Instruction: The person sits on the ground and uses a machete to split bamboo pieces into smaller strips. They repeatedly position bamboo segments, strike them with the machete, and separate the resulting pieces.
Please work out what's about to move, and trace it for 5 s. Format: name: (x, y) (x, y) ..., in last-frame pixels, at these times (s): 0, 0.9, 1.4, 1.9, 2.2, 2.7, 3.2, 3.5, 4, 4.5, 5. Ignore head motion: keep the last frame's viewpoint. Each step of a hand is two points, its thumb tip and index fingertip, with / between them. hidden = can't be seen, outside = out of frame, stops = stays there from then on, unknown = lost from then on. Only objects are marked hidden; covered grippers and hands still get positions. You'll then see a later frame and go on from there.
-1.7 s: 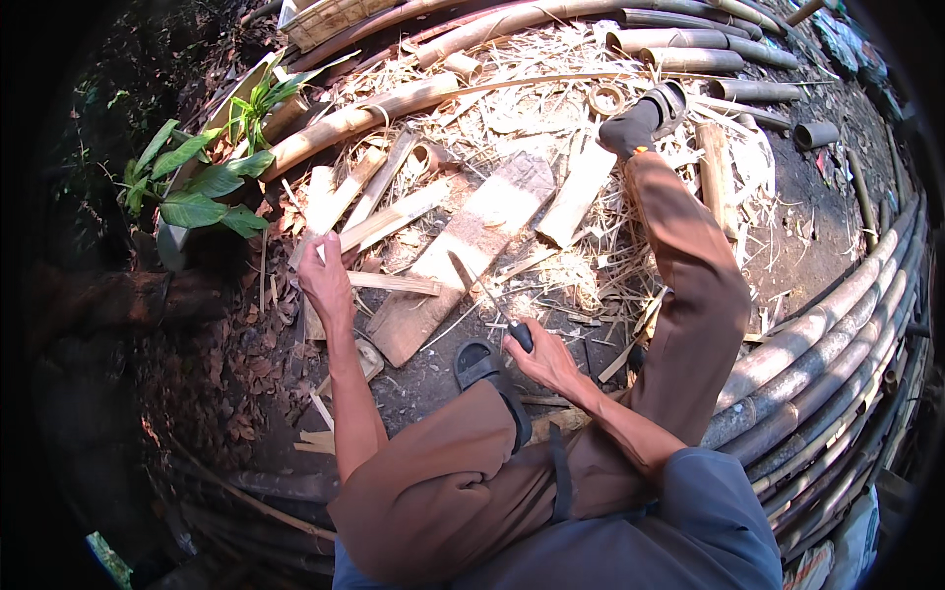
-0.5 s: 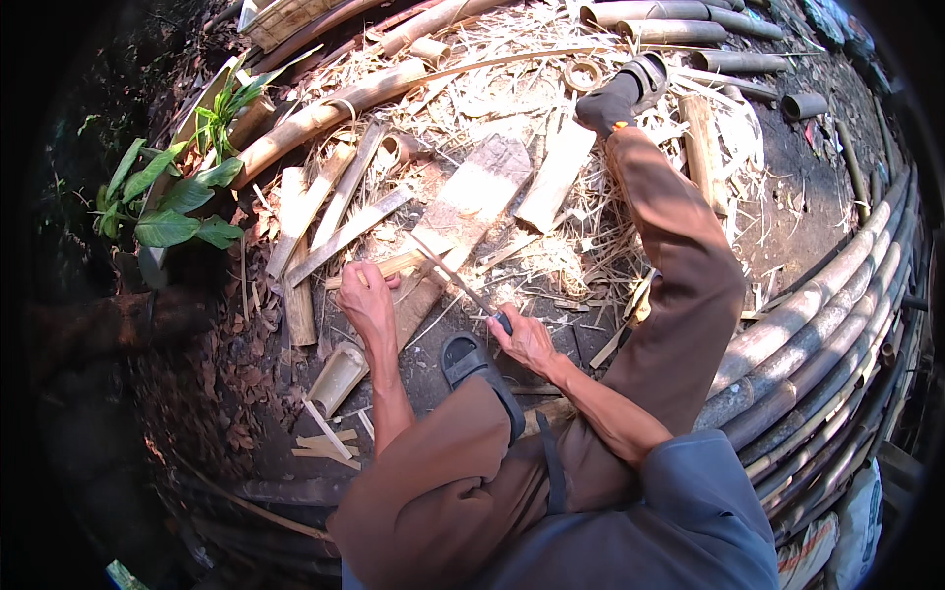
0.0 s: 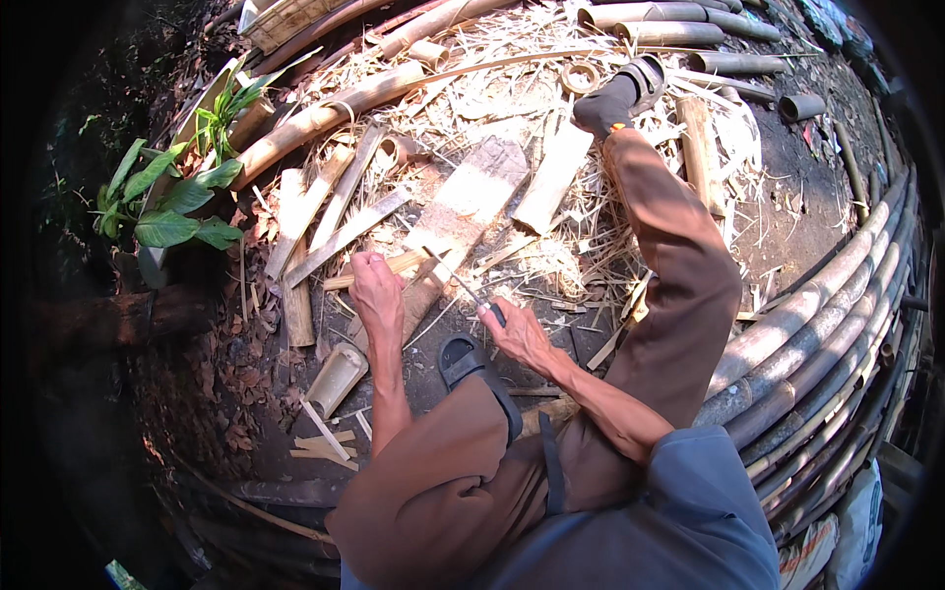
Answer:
machete with dark handle: (462, 286) (461, 275) (450, 270) (419, 300) (431, 293) (424, 286) (458, 281) (477, 262) (466, 271) (464, 264) (480, 247)
short flat bamboo slat: (399, 264) (416, 296) (397, 273) (405, 264) (408, 257) (405, 258) (399, 260) (403, 251) (399, 251) (399, 259) (356, 269)
left hand: (374, 254)/(380, 260) (412, 281)/(428, 288) (366, 285)/(380, 277) (361, 291)/(378, 286) (366, 276)/(386, 278) (369, 273)/(393, 278) (368, 272)/(389, 275) (364, 268)/(383, 270) (367, 263)/(388, 267) (371, 271)/(395, 277) (341, 285)/(327, 259)
right hand: (487, 303)/(501, 314) (491, 304)/(506, 305) (481, 304)/(498, 307) (464, 333)/(477, 321) (472, 329)/(485, 319) (472, 312)/(485, 311) (486, 311)/(500, 310) (496, 298)/(508, 298) (487, 303)/(505, 304) (490, 296)/(506, 300) (507, 286)/(519, 302)

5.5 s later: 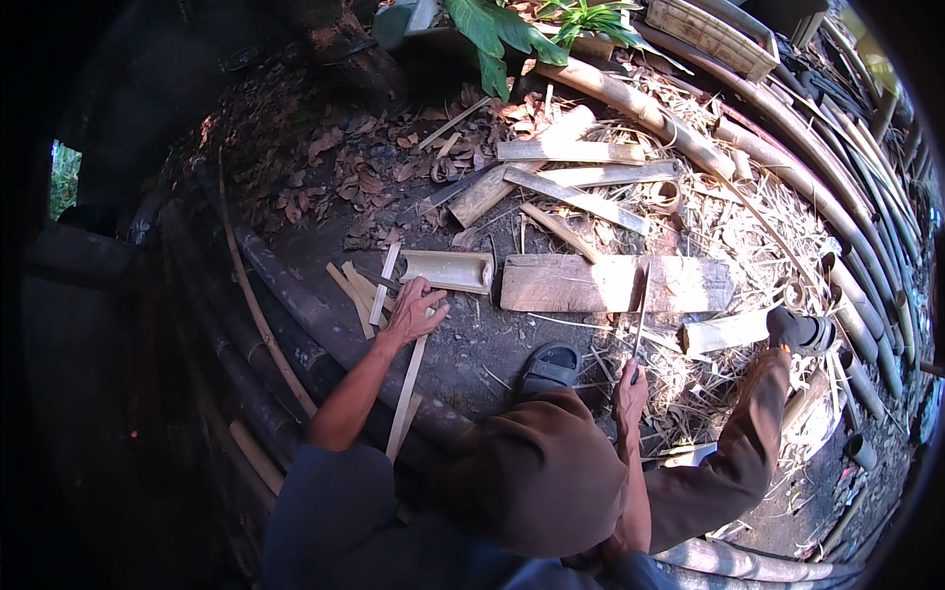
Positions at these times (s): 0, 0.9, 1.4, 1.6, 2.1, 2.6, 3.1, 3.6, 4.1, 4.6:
machete with dark handle: (641, 322) (608, 337) (604, 319) (601, 316) (575, 298) (612, 318) (614, 313) (596, 323) (571, 298) (596, 309)
short tan bamboo slat: (561, 233) (532, 219) (599, 321) (598, 292) (635, 283) (643, 273) (603, 282) (579, 277) (603, 265) (620, 273)
left hand: (445, 311)/(441, 295) (533, 208)/(524, 205) (578, 286)/(579, 294) (527, 244)/(542, 253) (552, 234)/(551, 242) (570, 225)/(570, 217) (569, 257)/(574, 265) (509, 242)/(518, 247) (541, 243)/(545, 248) (564, 252)/(565, 254)
right hand: (632, 360)/(624, 377) (598, 375)/(590, 374) (596, 358)/(598, 366) (591, 359)/(595, 366) (576, 352)/(581, 355) (604, 354)/(596, 362) (604, 354)/(598, 359) (590, 358)/(595, 359) (571, 354)/(574, 357) (589, 350)/(587, 358)

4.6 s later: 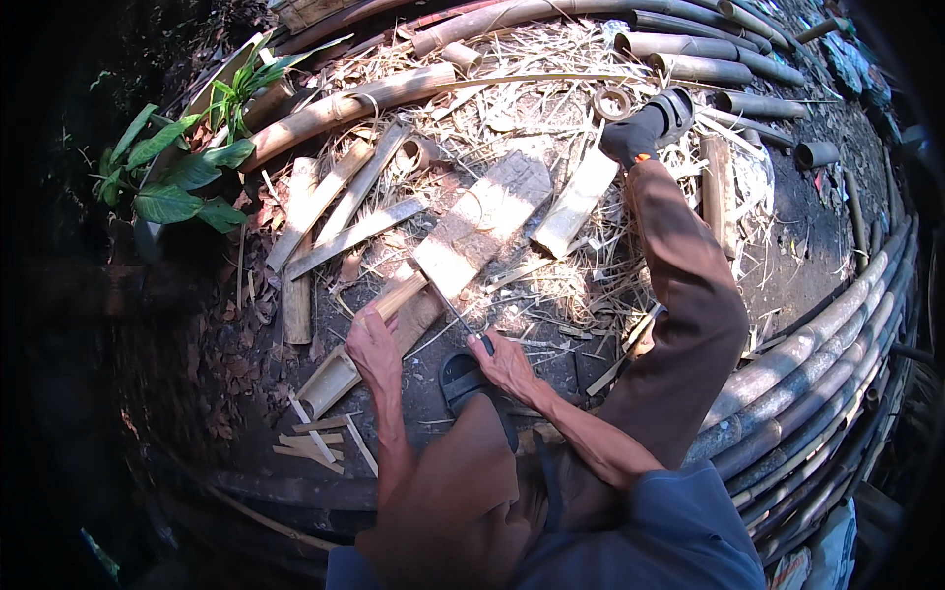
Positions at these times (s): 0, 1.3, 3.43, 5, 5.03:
machete with dark handle: (449, 305) (461, 251) (443, 261) (387, 262) (395, 255)
short tan bamboo slat: (396, 298) (452, 271) (454, 276) (438, 275) (445, 266)
left hand: (366, 307)/(376, 300) (468, 270)/(458, 262) (466, 283)/(457, 268) (459, 280)/(450, 264) (460, 277)/(449, 264)
right hand: (474, 343)/(485, 345) (487, 281)/(481, 317) (469, 299)/(458, 275) (447, 310)/(443, 278) (446, 309)/(442, 277)

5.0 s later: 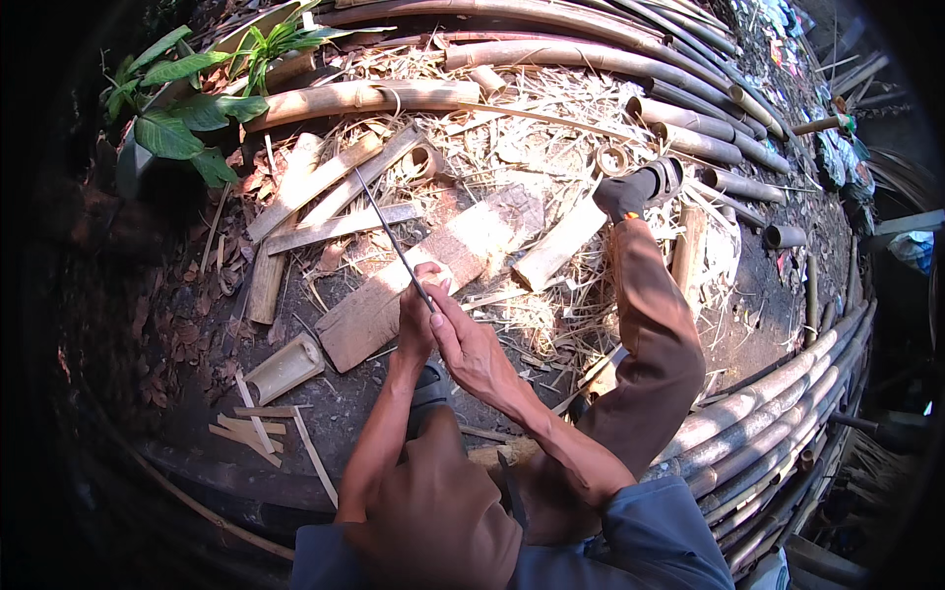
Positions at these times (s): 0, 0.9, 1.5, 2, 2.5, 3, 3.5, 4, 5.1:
machete with dark handle: (399, 254) (441, 214) (422, 245) (442, 270) (459, 257) (451, 275) (416, 276) (402, 289) (417, 297)
short tan bamboo slat: (433, 276) (431, 255) (439, 265) (451, 231) (493, 232) (491, 231) (422, 234) (386, 297) (407, 296)
left hand: (444, 290)/(437, 275) (397, 328)/(385, 306) (378, 307)/(377, 293) (468, 240)/(453, 228) (513, 248)/(489, 241) (503, 249)/(490, 240) (434, 244)/(423, 229) (359, 290)/(368, 286) (382, 289)/(393, 303)
right hand: (439, 317)/(437, 285) (465, 294)/(461, 264) (446, 296)/(451, 274) (439, 307)/(449, 269) (466, 302)/(470, 287) (461, 312)/(465, 306) (439, 308)/(443, 297) (413, 334)/(427, 328) (434, 327)/(438, 344)

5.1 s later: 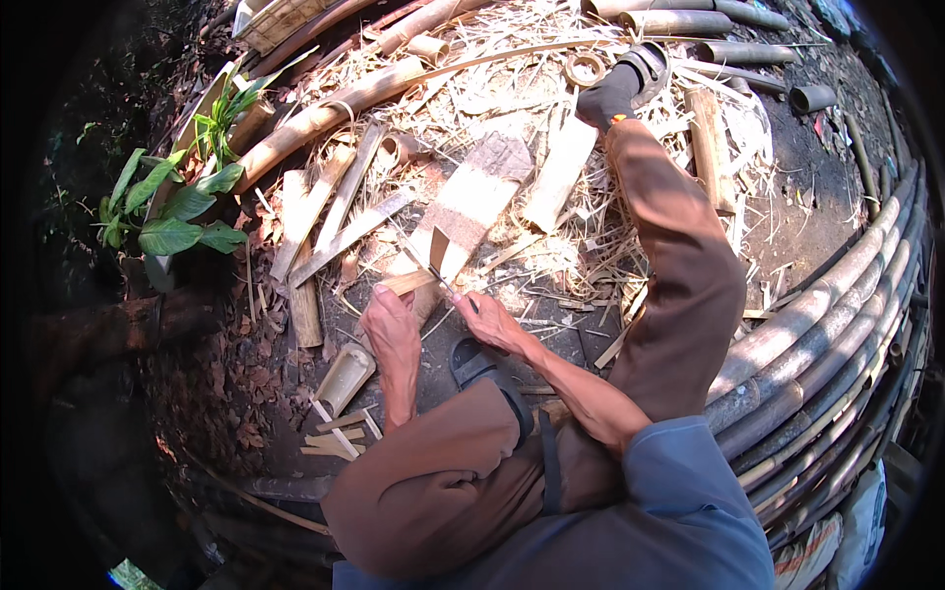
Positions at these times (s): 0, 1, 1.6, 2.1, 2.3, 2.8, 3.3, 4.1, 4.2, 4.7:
machete with dark handle: (431, 276) (432, 275) (437, 293) (430, 280) (442, 278) (490, 268) (566, 230) (534, 205) (535, 207) (500, 227)
short tan bamboo slat: (409, 282) (394, 276) (408, 286) (405, 265) (401, 269) (389, 299) (412, 261) (331, 325) stops
split pale bamboo strip: hidden hidden hidden hidden (559, 214) (559, 214) (559, 214) (445, 227) (443, 251) (428, 282)
left hand: (380, 285)/(402, 291) (382, 277)/(400, 286) (375, 269)/(387, 290) (391, 260)/(399, 276) (387, 258)/(393, 272) (354, 319)/(373, 351) (361, 290)/(371, 312) (474, 262)/(478, 256) (457, 263)/(464, 253) (414, 272)/(414, 256)
right hand: (454, 299)/(468, 313) (453, 299)/(466, 309) (463, 321)/(476, 333) (453, 304)/(466, 321) (466, 303)/(479, 316) (513, 310)/(525, 328) (566, 274)/(559, 283) (512, 269)/(522, 278) (515, 276)/(527, 286) (501, 285)/(514, 287)

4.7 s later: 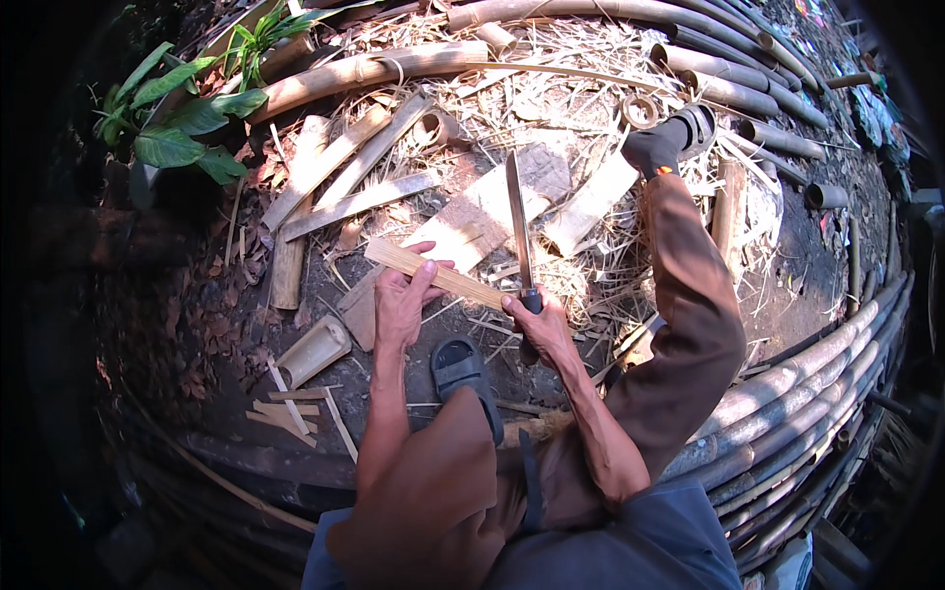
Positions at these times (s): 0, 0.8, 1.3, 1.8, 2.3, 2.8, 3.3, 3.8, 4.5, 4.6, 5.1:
machete with dark handle: (521, 239) (464, 286) (440, 284) (449, 285) (444, 288) (449, 287) (490, 266) (465, 275) (419, 294) (430, 289) (476, 252)
split pale bamboo strip: (439, 276) (395, 258) (396, 269) (393, 271) (391, 270) (399, 269) (416, 249) (401, 284) (411, 260) (414, 257) (418, 255)
left hand: (428, 262)/(429, 244) (373, 249)/(384, 238) (377, 264)/(395, 276) (376, 263)/(394, 276) (375, 268)/(383, 278) (386, 261)/(399, 284) (430, 251)/(434, 245) (362, 307)/(386, 296) (367, 288)/(378, 288) (372, 283)/(384, 283) (381, 274)/(395, 272)
right hand: (509, 296)/(518, 301) (486, 331)/(504, 333) (470, 328)/(486, 330) (478, 325)/(495, 334) (478, 325)/(493, 333) (483, 321)/(501, 333) (508, 312)/(516, 326) (488, 313)/(508, 321) (455, 336)/(475, 330) (459, 328)/(480, 326) (483, 300)/(503, 301)

